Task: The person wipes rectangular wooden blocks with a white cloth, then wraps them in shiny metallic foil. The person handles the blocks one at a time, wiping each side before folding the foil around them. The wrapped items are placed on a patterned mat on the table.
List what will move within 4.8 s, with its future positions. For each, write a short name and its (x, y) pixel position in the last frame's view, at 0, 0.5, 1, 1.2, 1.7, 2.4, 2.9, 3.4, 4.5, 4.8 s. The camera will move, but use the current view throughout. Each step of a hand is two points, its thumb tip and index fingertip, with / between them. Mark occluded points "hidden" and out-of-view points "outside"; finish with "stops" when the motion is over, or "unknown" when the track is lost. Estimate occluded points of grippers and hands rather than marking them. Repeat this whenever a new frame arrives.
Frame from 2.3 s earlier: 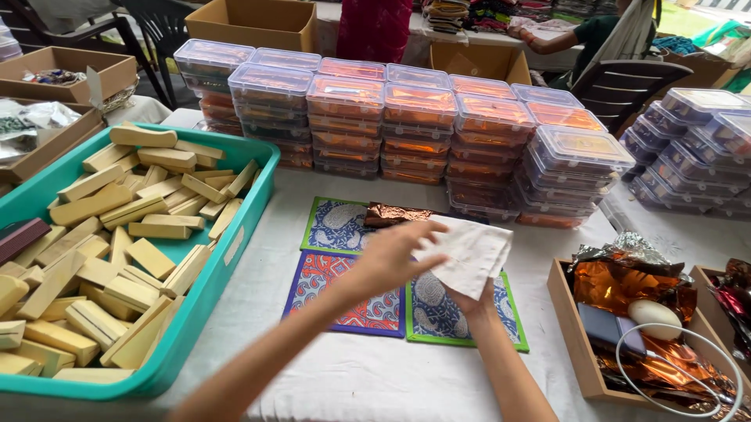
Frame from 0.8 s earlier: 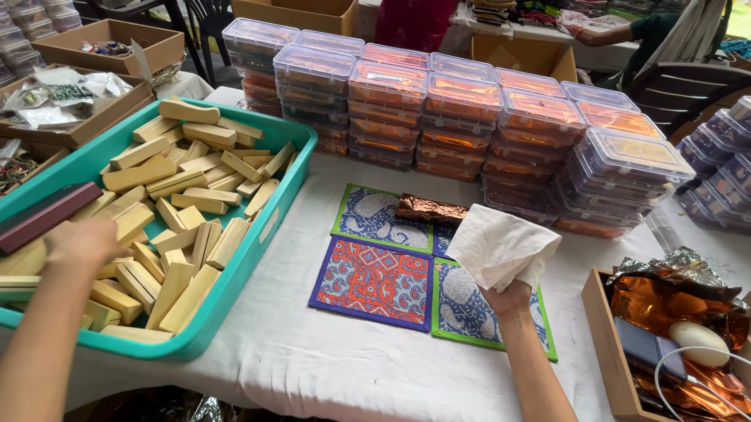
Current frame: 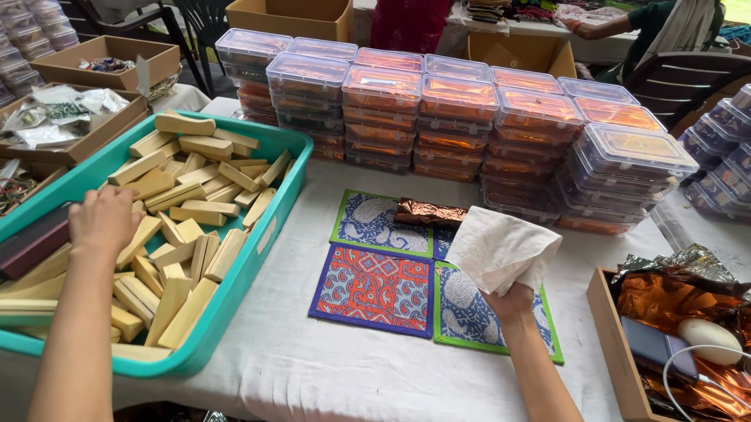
white cloth: (501, 250) (496, 256) (490, 258) (494, 259) (493, 259) (483, 255) (505, 245) (498, 253) (473, 261) (500, 258)
pale wooden block: hidden hidden hidden hidden hidden (467, 194) (493, 263) (482, 231) (466, 240) (479, 258)
pale wooden block: hidden hidden hidden hidden hidden (467, 219) (496, 326) (463, 309) (465, 350) (466, 368)
left hand: (142, 213)/(132, 199) (133, 199)/(134, 179) (203, 176)/(196, 154) (219, 156)/(222, 142) (223, 155)/(222, 155) (479, 220)/(458, 190) (500, 300)/(489, 275) (479, 293)/(453, 255) (487, 284)/(455, 230) (484, 288)/(464, 232)
right hand: (538, 249)/(501, 230) (529, 259)/(500, 244) (521, 260)/(493, 247) (525, 260)/(497, 248) (527, 264)/(497, 249) (530, 244)/(487, 227) (513, 252)/(495, 241) (507, 246)/(496, 242) (487, 253)/(470, 249) (512, 251)/(496, 255)

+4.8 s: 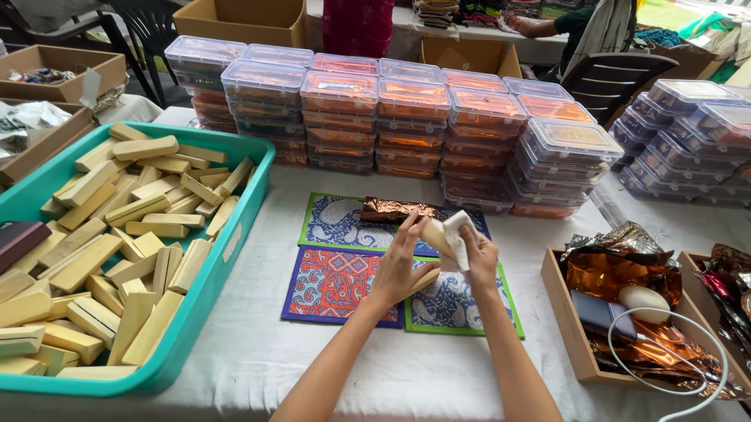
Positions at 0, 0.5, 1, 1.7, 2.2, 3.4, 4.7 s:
white cloth: (458, 238) (472, 230) (450, 226) (458, 238) (460, 222) stops
pale wooden block: (438, 238) (470, 254) (449, 256) (438, 233) (459, 257) (463, 254) (469, 262)
left hand: (443, 264)/(421, 213) (457, 283)/(473, 268) (456, 282)/(445, 230) (436, 255)/(417, 215) (458, 290)/(460, 247) (463, 287)/(465, 255) (467, 294)/(470, 261)
right hand: (467, 231)/(454, 236) (491, 232)/(471, 229) (467, 231)/(446, 228) (460, 230)/(451, 234) (479, 230)/(460, 230) (483, 228)/(462, 229) (485, 226)/(465, 230)

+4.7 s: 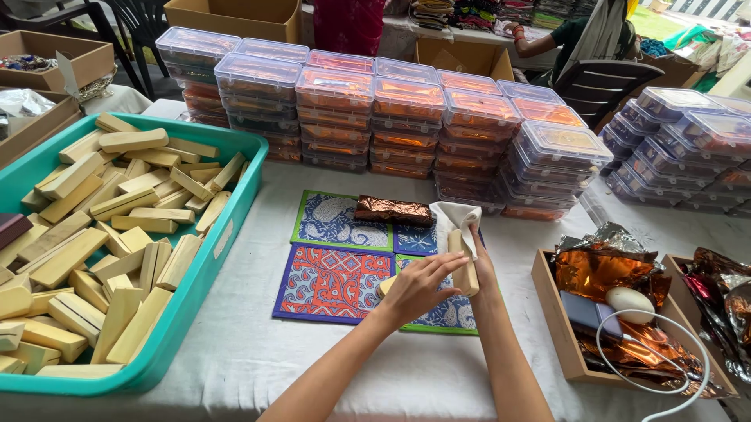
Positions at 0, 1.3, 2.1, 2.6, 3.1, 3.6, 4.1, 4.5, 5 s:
white cloth: (454, 220) (466, 225) (437, 226) (452, 233) (447, 232) (409, 266) (433, 228) (457, 224) (434, 241)
pale wooden block: (462, 263) (458, 256) (436, 251) (446, 238) (442, 225) (406, 293) (408, 276) stops
pale wooden block: (390, 285) hidden hidden (428, 275) (397, 237) (382, 223) (431, 246) (449, 256) (410, 237)
left hand: (461, 294)/(464, 261) (442, 270)/(441, 250) (441, 278)/(443, 261) (438, 274)/(428, 246) (414, 243)/(398, 220) (397, 227)/(385, 207) (442, 280)/(443, 271) (457, 296)/(459, 267) (425, 261)/(395, 210)
right hand: (478, 227)/(459, 230) (483, 229)/(469, 228) (457, 233)/(437, 232) (465, 230)/(453, 225) (461, 231)/(452, 225) (407, 263)/(405, 256) (450, 235)/(434, 234) (467, 233)/(450, 232) (434, 241)/(425, 238)

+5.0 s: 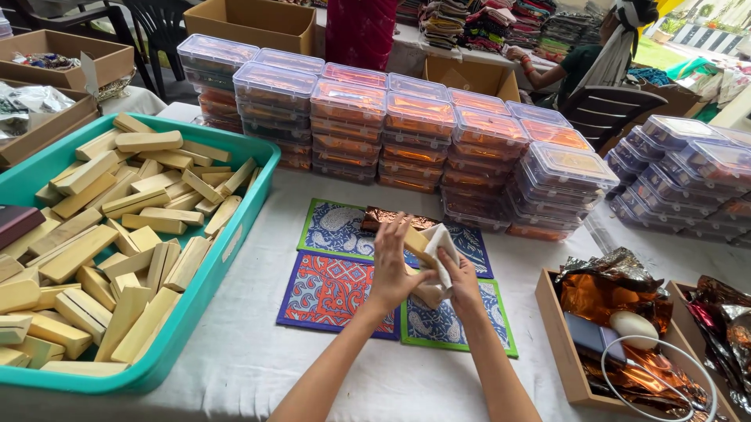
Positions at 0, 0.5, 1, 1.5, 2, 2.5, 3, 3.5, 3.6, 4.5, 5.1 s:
white cloth: (441, 250) (480, 231) (449, 242) (446, 246) (472, 234) (437, 248) (476, 236) (438, 242) (427, 248) (416, 261) (418, 270)
pale wooden block: (419, 245) (458, 258) (449, 238) (424, 230) (469, 269) (432, 228) (464, 266) (437, 258) (423, 229) (388, 248) (401, 259)
left hand: (433, 269)/(406, 217) (453, 278)/(443, 262) (446, 272)/(422, 225) (424, 246)/(401, 213) (465, 292)/(461, 259) (441, 272)/(414, 219) (451, 279)/(452, 256) (441, 285)/(421, 226) (433, 272)/(407, 218) (391, 224)/(382, 220) (403, 236)/(398, 231)
right hand: (442, 250)/(433, 247) (489, 238)/(480, 232) (465, 240)/(445, 235) (453, 243)/(441, 238) (488, 242)/(474, 239) (446, 247)/(434, 243) (488, 240)/(479, 236) (453, 242)/(438, 241) (439, 246)/(427, 247) (424, 255)/(424, 253) (418, 264)/(424, 241)

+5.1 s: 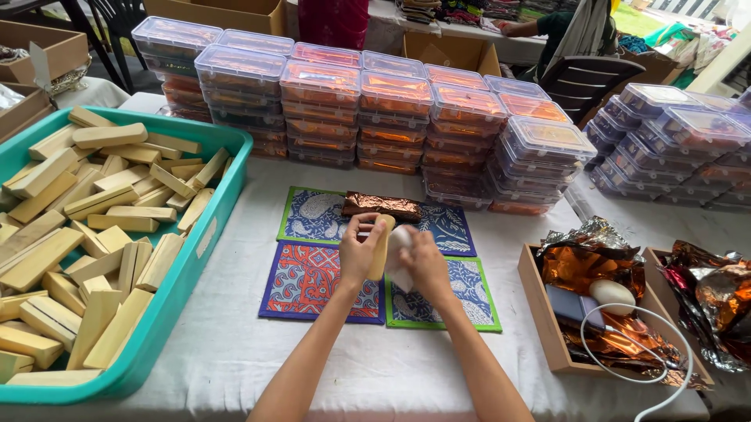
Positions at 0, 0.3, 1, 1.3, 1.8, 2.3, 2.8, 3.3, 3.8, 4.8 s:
white cloth: (399, 256) (437, 236) (417, 249) (420, 249) (456, 236) (505, 218) stops
pale wooden block: hidden (441, 264) (407, 228) (397, 231) (408, 230) (383, 210) (431, 230) (448, 238) (424, 250) (406, 255)
pale wooden block: (379, 246) (394, 254) (391, 259) (389, 261) (389, 261) (389, 261) (400, 255) (389, 240) (410, 251) (406, 268)
left hand: (382, 222)/(377, 217) (405, 255)/(399, 243) (418, 257)/(416, 215) (412, 252)/(399, 208) (415, 241)/(401, 225) (378, 218)/(369, 218) (416, 257)/(401, 238) (395, 229)/(377, 210) (406, 236)/(407, 227) (394, 277)/(389, 248)
right hand: (399, 249)/(404, 226) (446, 226)/(448, 225) (429, 229)/(413, 228) (430, 228)/(417, 230) (481, 223)/(478, 225) (486, 218)/(525, 215) (441, 227)/(442, 217) (456, 225)/(447, 216) (421, 230)/(408, 224) (418, 269)/(418, 247)

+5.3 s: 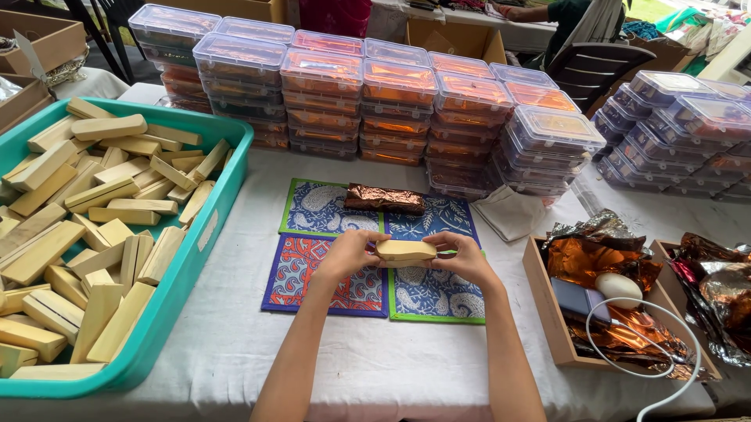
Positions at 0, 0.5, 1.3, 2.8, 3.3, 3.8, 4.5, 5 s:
left hand: (381, 266)/(390, 236) (384, 265)/(389, 235) (384, 269)/(390, 238) (386, 273)/(391, 231) (402, 276)/(395, 213) (401, 275)/(392, 213) (408, 253)/(396, 211) (409, 253)/(397, 216)
right hand: (427, 265)/(423, 242) (426, 269)/(424, 243) (423, 269)/(416, 239) (417, 273)/(415, 234) (422, 249)/(419, 229) (419, 244)/(422, 229) (546, 173)/(572, 149) (613, 230)/(616, 201)

